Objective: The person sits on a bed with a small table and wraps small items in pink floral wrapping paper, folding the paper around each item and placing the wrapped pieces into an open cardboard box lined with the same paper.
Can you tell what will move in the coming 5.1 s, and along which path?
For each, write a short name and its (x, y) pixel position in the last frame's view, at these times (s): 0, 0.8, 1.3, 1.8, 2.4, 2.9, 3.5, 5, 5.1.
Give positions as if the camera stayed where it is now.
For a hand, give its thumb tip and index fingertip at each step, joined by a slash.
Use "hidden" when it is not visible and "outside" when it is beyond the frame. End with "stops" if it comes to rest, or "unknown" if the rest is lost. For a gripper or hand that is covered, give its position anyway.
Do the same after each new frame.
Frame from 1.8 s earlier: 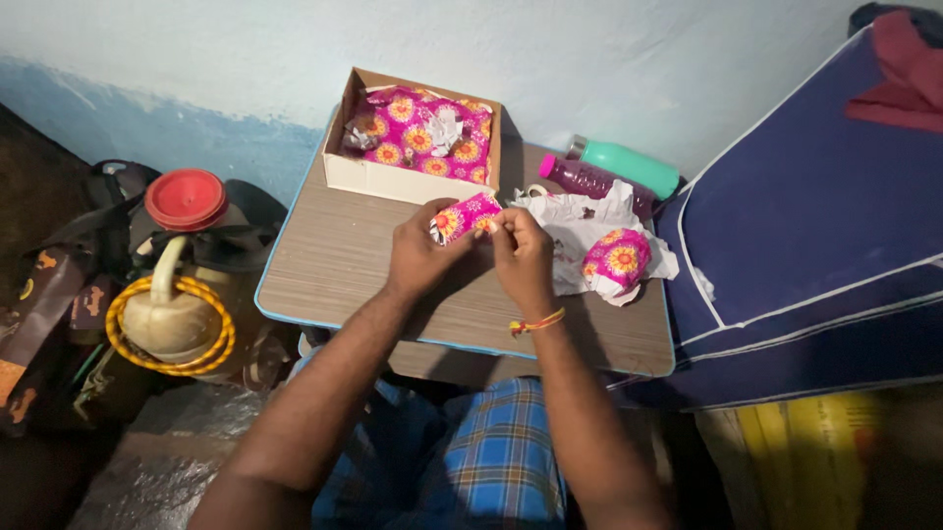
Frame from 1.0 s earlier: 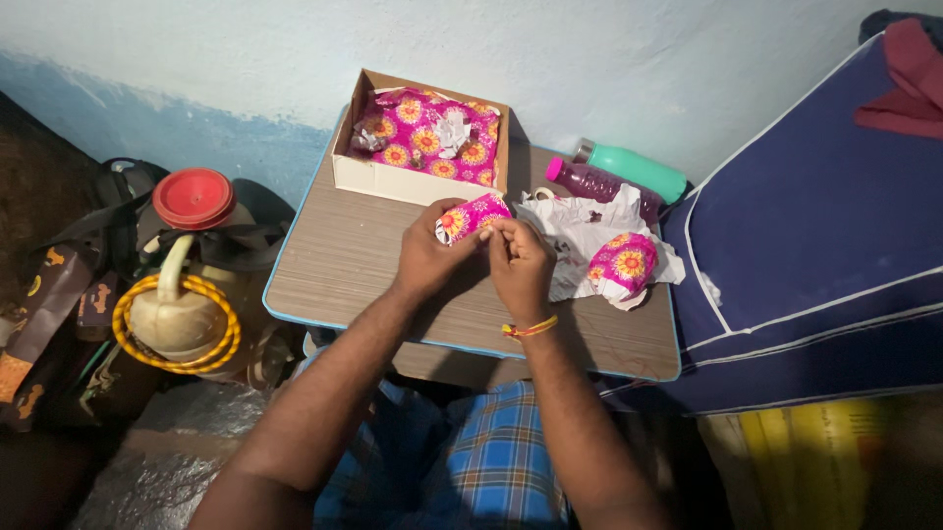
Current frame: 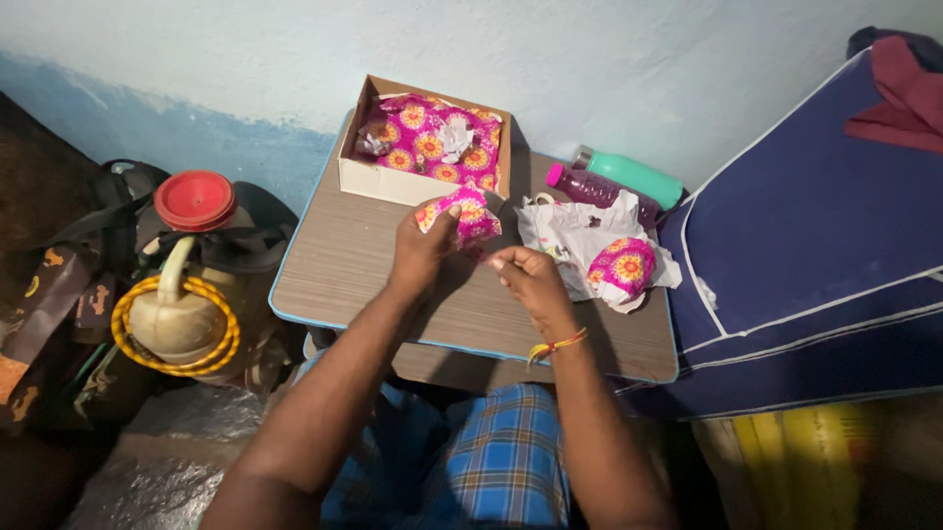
pink floral paper-wrapped bundle: (461, 216) (491, 250) (494, 251) (471, 219) (472, 223) (496, 249) (495, 250) (473, 228) (471, 226)
left hand: (454, 209)/(457, 202) (490, 247)/(498, 232) (498, 259)/(494, 236) (474, 219)/(464, 209) (463, 212)/(473, 203) (491, 236)/(504, 228) (493, 244)/(495, 235) (461, 209)/(480, 200) (458, 209)/(479, 201)
right hand: (496, 264)/(492, 264) (501, 233)/(491, 244) (512, 217)/(510, 216) (511, 257)/(508, 243) (501, 268)/(495, 275) (519, 247)/(512, 254) (513, 227)/(507, 234) (540, 219)/(535, 228) (547, 215)/(540, 223)

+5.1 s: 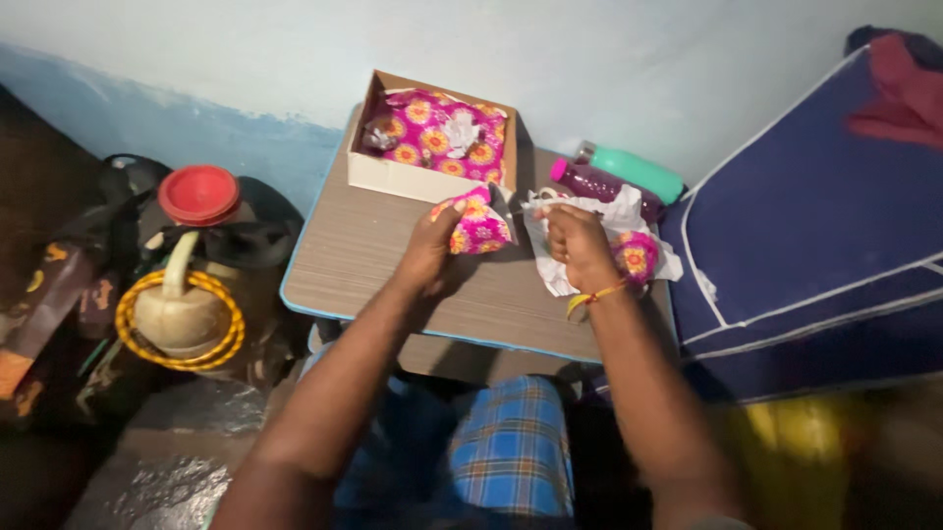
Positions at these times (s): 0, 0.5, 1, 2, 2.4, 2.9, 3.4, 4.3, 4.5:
pink floral paper-wrapped bundle: (474, 221) (474, 222) (495, 240) (510, 245) (511, 249) (501, 239) (480, 218) (465, 211) (466, 210)
thin red thread: hidden hidden hidden hidden hidden hidden (508, 234) (477, 247) (478, 247)
left hand: (462, 203)/(482, 196) (462, 205)/(482, 199) (498, 243)/(493, 223) (515, 269)/(503, 222) (515, 272)/(505, 223) (507, 254)/(493, 203) (485, 223)/(470, 198) (464, 210)/(460, 194) (465, 210)/(461, 193)
right hand: (549, 210)/(542, 218) (576, 194)/(579, 175) (538, 196)/(514, 218) (510, 187)/(501, 202) (493, 181)/(492, 186) (506, 191)/(497, 194) (526, 228)/(517, 223) (574, 243)/(572, 236) (558, 254)/(558, 252)

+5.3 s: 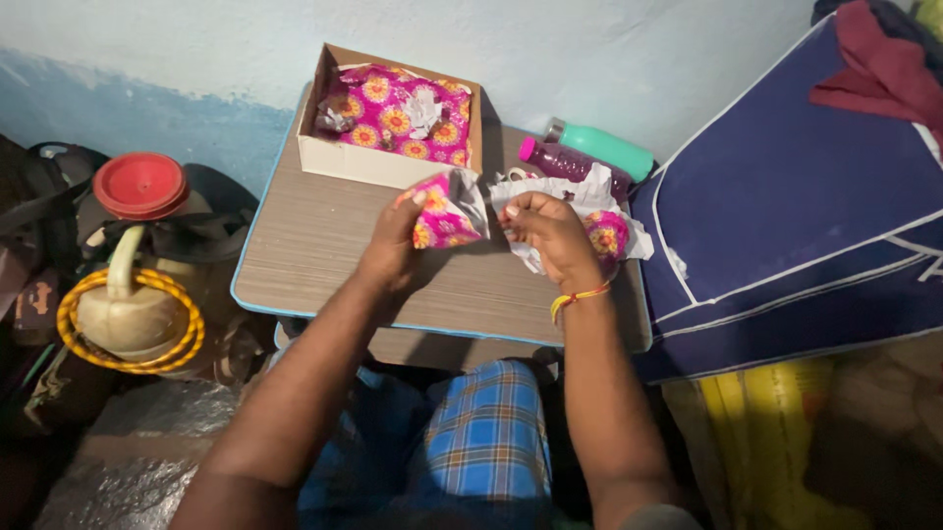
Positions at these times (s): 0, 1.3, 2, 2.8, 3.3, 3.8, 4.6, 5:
pink floral paper-wrapped bundle: (446, 211) (436, 231) (410, 194) (417, 194) (449, 214) (467, 226) stops
thin red thread: hidden hidden (443, 230) (442, 234) (490, 238) (516, 224) hidden hidden
left hand: (427, 194)/(450, 176) (410, 208)/(446, 200) (372, 179)/(407, 167) (380, 177)/(405, 165) (443, 196)/(458, 193) (468, 221)/(469, 213) stops
right hand: (514, 210)/(511, 212) (628, 104)/(626, 104) (568, 162)/(578, 140) (451, 241)/(456, 240) (494, 236)/(494, 238) (575, 215)/(573, 221) (859, 195)/(841, 202) (912, 191)/(895, 197)

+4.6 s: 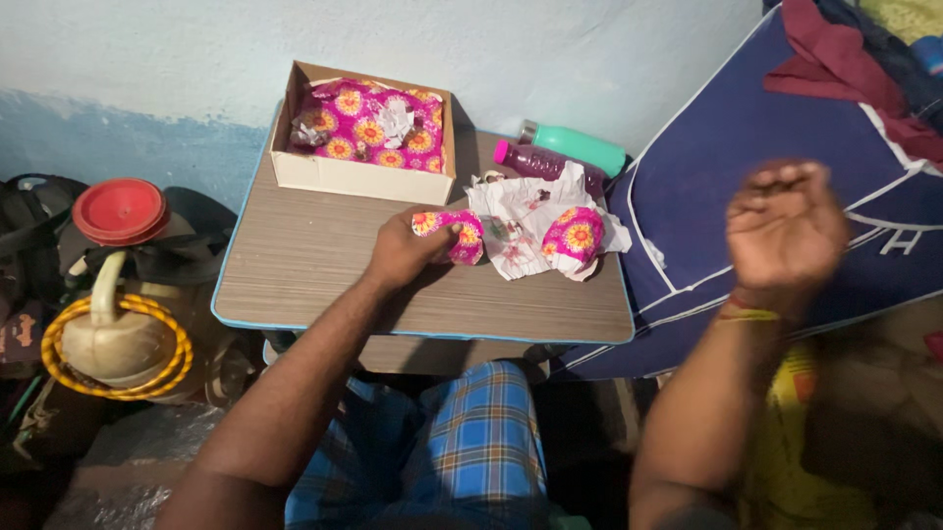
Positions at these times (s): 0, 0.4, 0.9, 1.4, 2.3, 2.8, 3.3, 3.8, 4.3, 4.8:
pink floral paper-wrapped bundle: (451, 234) (450, 234) (443, 221) stops
left hand: (453, 231)/(449, 220) (452, 230)/(449, 220) (444, 220)/(444, 209) (447, 219)/(441, 205) (445, 217)/(438, 204) (445, 219)/(439, 206) (449, 224)/(444, 211) (455, 228)/(446, 211) (459, 239)/(453, 216) (447, 226)/(444, 210)
right hand: (823, 177)/(808, 184) (871, 169)/(855, 176) (525, 199)/(516, 192) (480, 202)/(472, 201) (492, 245)/(490, 247) (511, 226)/(502, 225) (464, 221)/(456, 221) (464, 221)/(455, 224) (463, 226)/(456, 231) (487, 220)/(480, 219)

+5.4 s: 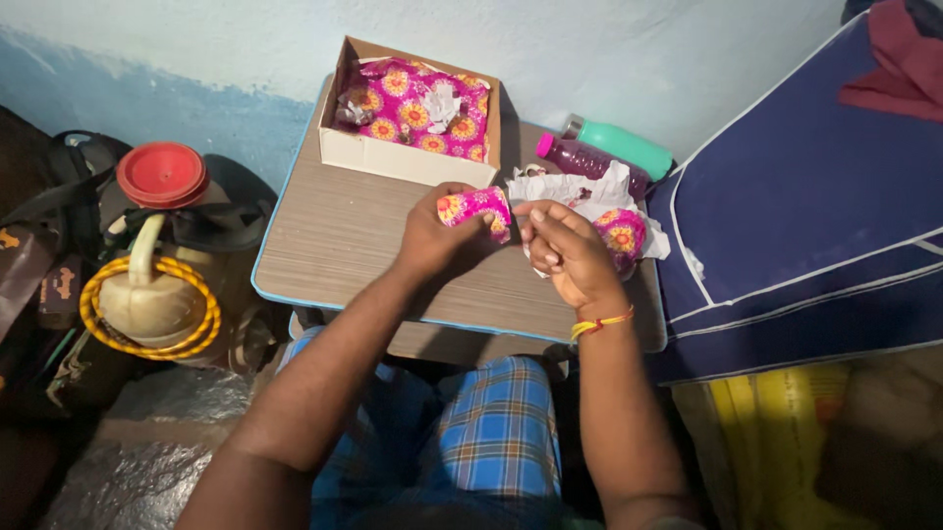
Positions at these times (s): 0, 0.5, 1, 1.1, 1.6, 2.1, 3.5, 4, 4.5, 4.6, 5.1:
pink floral paper-wrapped bundle: (477, 212) (480, 221) (480, 222) (480, 222) (480, 215) (472, 205) (469, 205) (484, 222) (498, 242) (500, 243) (487, 227)
left hand: (488, 219)/(478, 200) (489, 218)/(488, 208) (498, 244)/(492, 210) (493, 243)/(489, 210) (492, 234)/(486, 199) (486, 222)/(477, 190) (481, 221)/(475, 190) (493, 245)/(488, 203) (501, 267)/(509, 227) (504, 267)/(511, 225) (496, 247)/(502, 211)
right hand: (539, 214)/(521, 214) (517, 183)/(497, 189) (518, 190)/(497, 198) (516, 195)/(499, 199) (521, 249)/(523, 239) (566, 267)/(563, 267) (746, 199)/(712, 196) outside/(757, 3) (625, 1)/(609, 6) (567, 71)/(574, 70) (508, 210)/(486, 204)

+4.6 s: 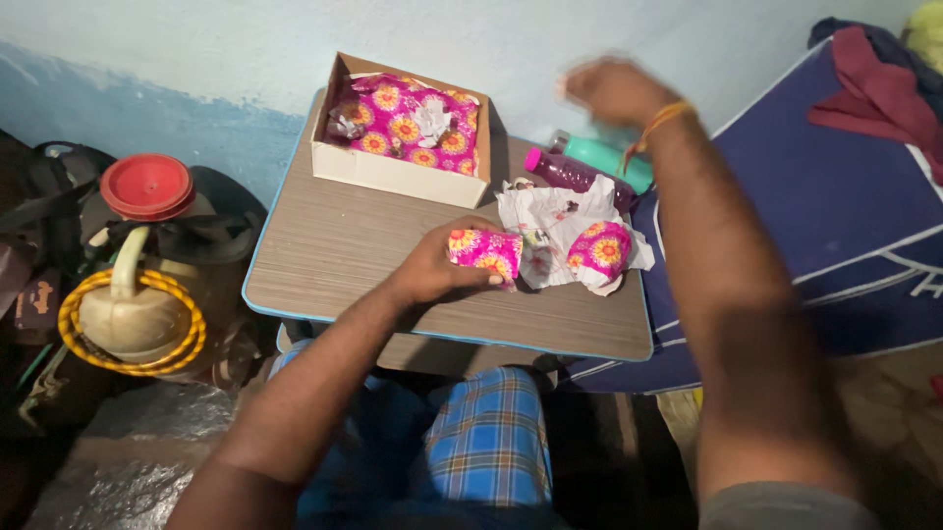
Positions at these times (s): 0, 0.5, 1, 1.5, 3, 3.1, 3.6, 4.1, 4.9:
pink floral paper-wrapped bundle: (488, 255) (475, 239) (468, 237) (458, 219) (466, 219) (467, 220) (480, 236) (454, 207) (463, 210)
left hand: (492, 278)/(499, 238) (484, 259)/(489, 224) (476, 251)/(483, 217) (469, 229)/(465, 202) (472, 228)/(476, 202) (475, 225)/(480, 203) (488, 252)/(487, 218) (463, 218)/(447, 190) (473, 228)/(450, 195)
right hand: (551, 89)/(558, 88) (495, 222)/(473, 216) (519, 189)/(513, 203) (492, 245)/(487, 236) (487, 157)/(483, 157) (487, 154)/(482, 156) (471, 176)/(472, 177) (483, 237)/(475, 232) (493, 187)/(489, 189)

